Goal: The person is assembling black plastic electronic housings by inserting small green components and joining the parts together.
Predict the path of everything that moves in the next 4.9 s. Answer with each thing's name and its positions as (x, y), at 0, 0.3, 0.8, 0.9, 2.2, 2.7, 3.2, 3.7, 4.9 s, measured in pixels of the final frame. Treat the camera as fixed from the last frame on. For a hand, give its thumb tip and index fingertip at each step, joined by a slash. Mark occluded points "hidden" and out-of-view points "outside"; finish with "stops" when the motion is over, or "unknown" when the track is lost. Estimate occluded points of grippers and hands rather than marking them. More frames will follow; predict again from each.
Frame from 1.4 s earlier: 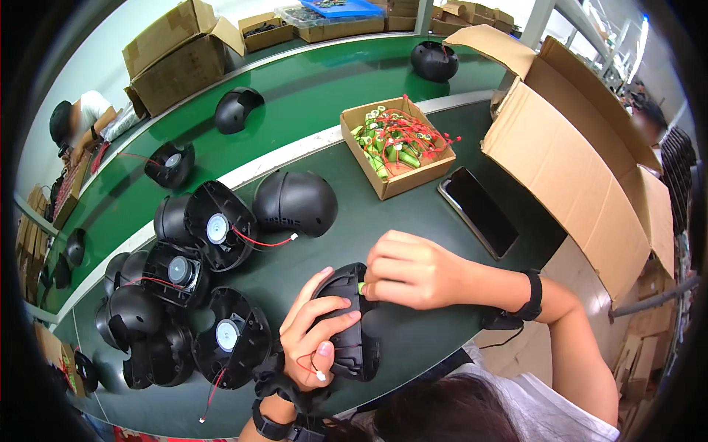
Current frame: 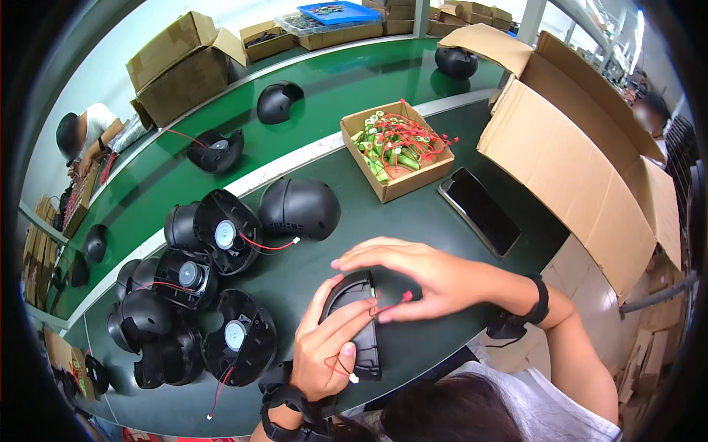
black housing half with speaker and wire: (354, 325) (348, 327) (344, 330) (345, 329) (340, 310) (342, 315) (345, 319) (340, 319) (347, 312)
black domed housing cover half: (279, 102) (279, 102) (279, 102) (279, 102) (350, 136) (385, 309) (389, 312) (385, 311) (396, 307)
left hand: (356, 336)/(375, 310) (349, 338)/(370, 304) (340, 338)/(358, 306) (335, 336)/(354, 306) (324, 322)/(330, 287) (338, 331)/(344, 295) (344, 334)/(349, 300) (338, 331)/(344, 290) (350, 329)/(331, 284)
right hand: (376, 311)/(349, 273) (372, 298)/(343, 273) (365, 301)/(339, 275) (361, 298)/(332, 273) (349, 112)/(369, 113) (377, 289)/(347, 251) (377, 282)/(339, 259) (379, 279)/(344, 256) (380, 286)/(347, 255)

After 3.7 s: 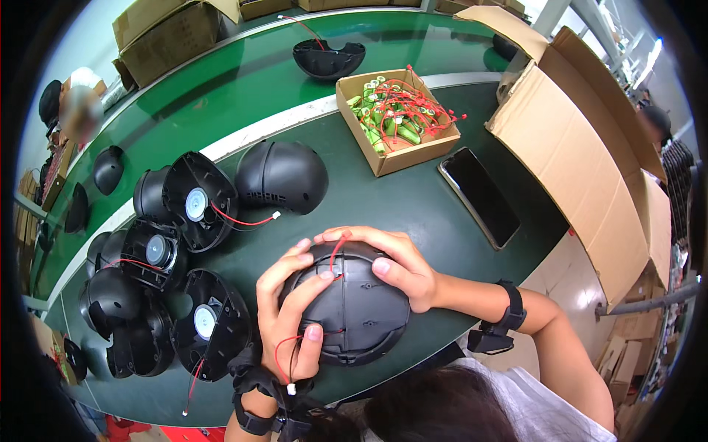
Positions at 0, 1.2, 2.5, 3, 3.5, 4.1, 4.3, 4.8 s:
black housing half with speaker and wire: (322, 303) (330, 296) (343, 287) (346, 291) (340, 296) hidden outside (412, 11)
black domed housing cover half: (376, 303) (387, 297) (383, 318) (384, 323) (381, 324) outside (311, 19) (441, 21)
left hand: (323, 325)/(330, 276) (336, 323)/(315, 270) (373, 363)/(323, 248) (388, 361)/(324, 259) (382, 361)/(316, 258) (354, 323)/(334, 334) (364, 329)/(334, 345) (362, 336)/(338, 348)
right hand: (372, 266)/(331, 235) (372, 274)/(335, 235) (414, 337)/(343, 243) (391, 266)/(351, 234) (389, 335)/(326, 251) (290, 79)/(302, 7) (290, 84)/(308, 28) (437, 13)/(453, 8)

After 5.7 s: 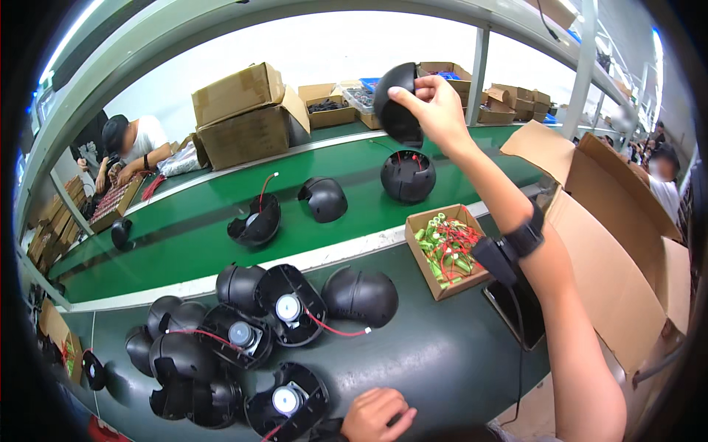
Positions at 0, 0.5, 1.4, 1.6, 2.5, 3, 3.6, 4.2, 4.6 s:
black housing half with speaker and wire: (398, 105) (397, 394) (384, 376) (393, 388) (392, 389) (387, 390) (386, 395) (389, 396) (394, 403)
green battery with red lead: hidden hidden hidden hidden (492, 150) (408, 360) (408, 368) (412, 373) (431, 378)
left hand: (412, 417)/(404, 410) (412, 423)/(403, 395) (413, 400)/(407, 382) (406, 404)/(403, 386) (397, 404)/(399, 390) (368, 399)/(387, 388) (374, 405)/(392, 394) (380, 404)/(396, 394) (396, 410)/(408, 402)
right hand: (391, 98)/(416, 91) (396, 359)/(390, 371) (411, 417)/(413, 409) (412, 305)/(408, 291) (490, 164)/(490, 155) (433, 367)/(424, 358) (418, 375)/(416, 367) (421, 381)/(424, 372) (434, 383)/(407, 354)

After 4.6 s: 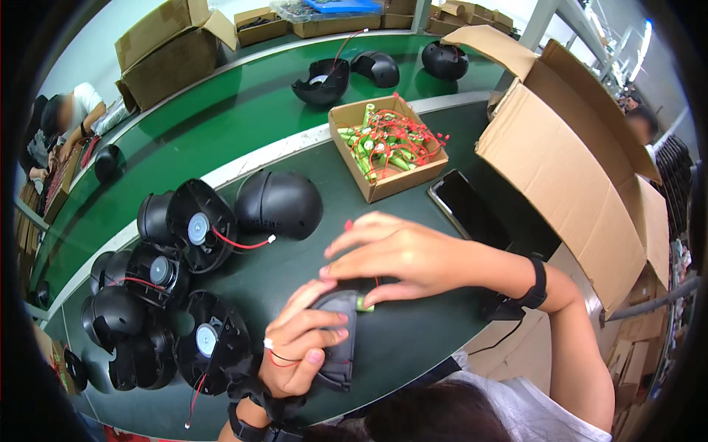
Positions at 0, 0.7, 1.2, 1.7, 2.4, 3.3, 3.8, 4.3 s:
black housing half with speaker and wire: (331, 337) (331, 331) (335, 341) (335, 336) hidden (307, 303) (311, 334) (316, 336)
black domed housing cover half: (376, 69) (376, 69) (376, 69) (376, 69) (420, 73) (350, 85) (250, 154) (377, 284)
black housing half with speaker and wire: (322, 82) (322, 82) (322, 82) (322, 82) (322, 82) (348, 94) (300, 177) (300, 177)
left hand: (322, 348)/(341, 336) (326, 346)/(343, 338) (336, 347)/(354, 325) (319, 342)/(343, 314) (285, 350)/(311, 341) (307, 361)/(327, 331) (311, 342)/(331, 313) (304, 342)/(322, 314)
right hand: (371, 309)/(327, 272) (370, 296)/(356, 277) (359, 323)/(360, 314) (353, 308)/(333, 277) (423, 50)/(430, 45) (350, 88)/(358, 74) (245, 161)/(249, 122) (375, 272)/(376, 237)

